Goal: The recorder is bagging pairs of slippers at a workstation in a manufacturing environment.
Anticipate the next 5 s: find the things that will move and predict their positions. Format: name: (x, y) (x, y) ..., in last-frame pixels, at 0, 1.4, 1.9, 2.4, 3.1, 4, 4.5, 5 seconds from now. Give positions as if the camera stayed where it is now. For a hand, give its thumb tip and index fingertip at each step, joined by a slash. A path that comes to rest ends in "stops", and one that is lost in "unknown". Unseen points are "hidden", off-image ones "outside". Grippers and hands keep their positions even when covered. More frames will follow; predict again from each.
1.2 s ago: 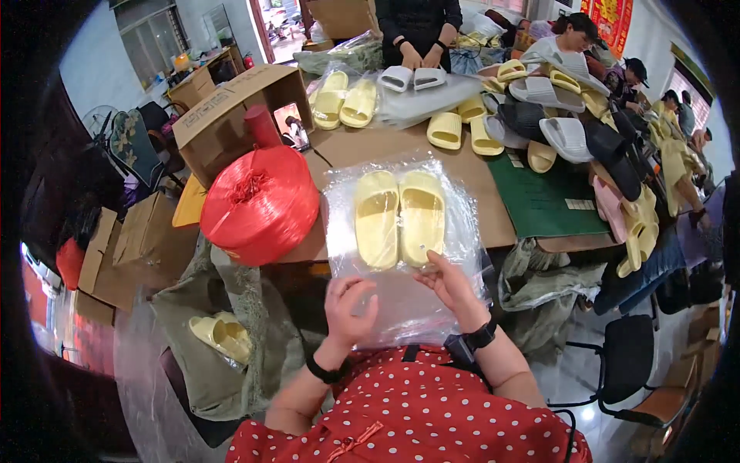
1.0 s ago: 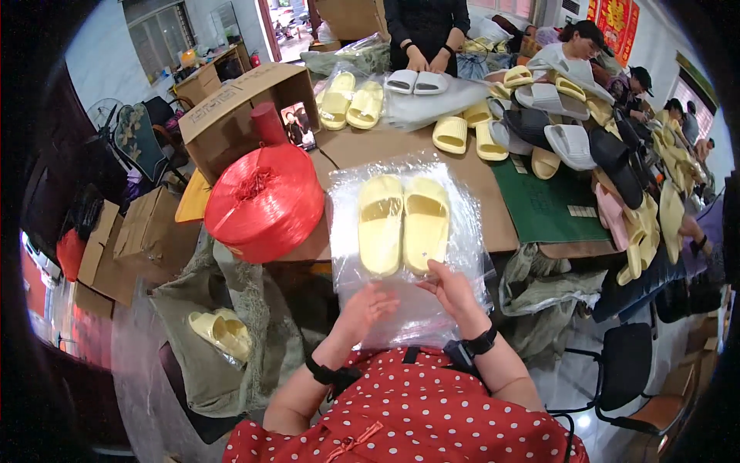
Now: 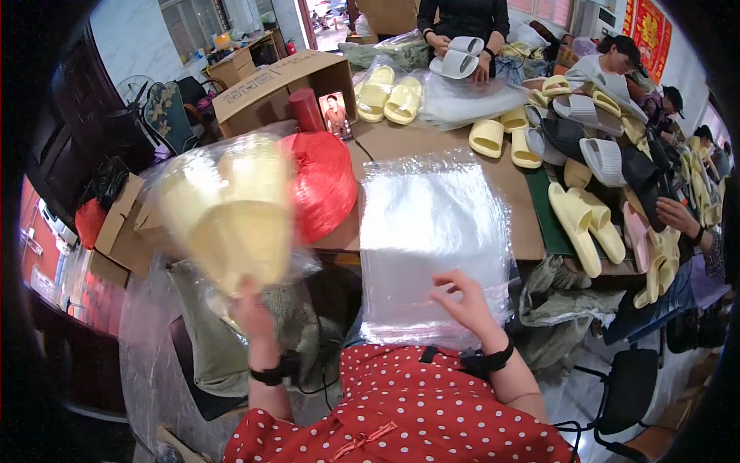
bagged pair of yellow slippers: (229, 211) (248, 303) (239, 312) stops
light grey slipper: (587, 113) (587, 113) (584, 108) (548, 140) (523, 150) (527, 108) (473, 205) (471, 202)
light grey slipper: (605, 161) (605, 161) (605, 161) (605, 161) (527, 194) (516, 168) (430, 220) (429, 216)
left hand: (250, 290)/(247, 280) (260, 293)/(252, 296) (403, 283)/(406, 252) (408, 280)/(409, 248) (410, 274)/(410, 244) stops
right hand: (429, 298)/(432, 282) (601, 184)/(617, 175) (573, 117)/(598, 112) (524, 139)/(545, 136) (521, 176)/(540, 156) (529, 142)/(531, 129) (446, 230)/(459, 204) (445, 208)/(458, 206)

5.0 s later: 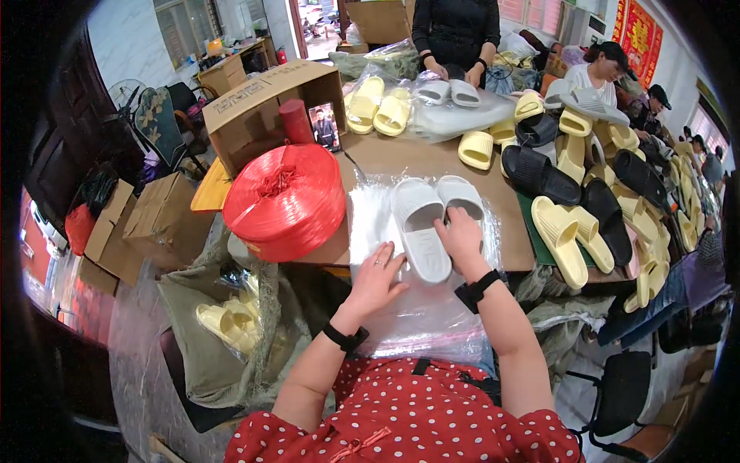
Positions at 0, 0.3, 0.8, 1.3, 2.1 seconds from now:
light grey slipper: (462, 215) (484, 204) (511, 226) (537, 250) (471, 269)
light grey slipper: (421, 229) (444, 226) (534, 263) (517, 278) (441, 319)
clear plastic bag: (423, 270) (415, 259) (421, 234) (420, 240) (422, 246)
left hand: (404, 285)/(402, 256) (408, 283)/(403, 250) (411, 256)/(408, 225) (413, 266)/(411, 259) (411, 245)/(411, 240)
right hand: (436, 221)/(449, 219) (467, 227)/(474, 226) (536, 274)/(545, 260) (524, 286)/(539, 266) (470, 317)/(470, 300)

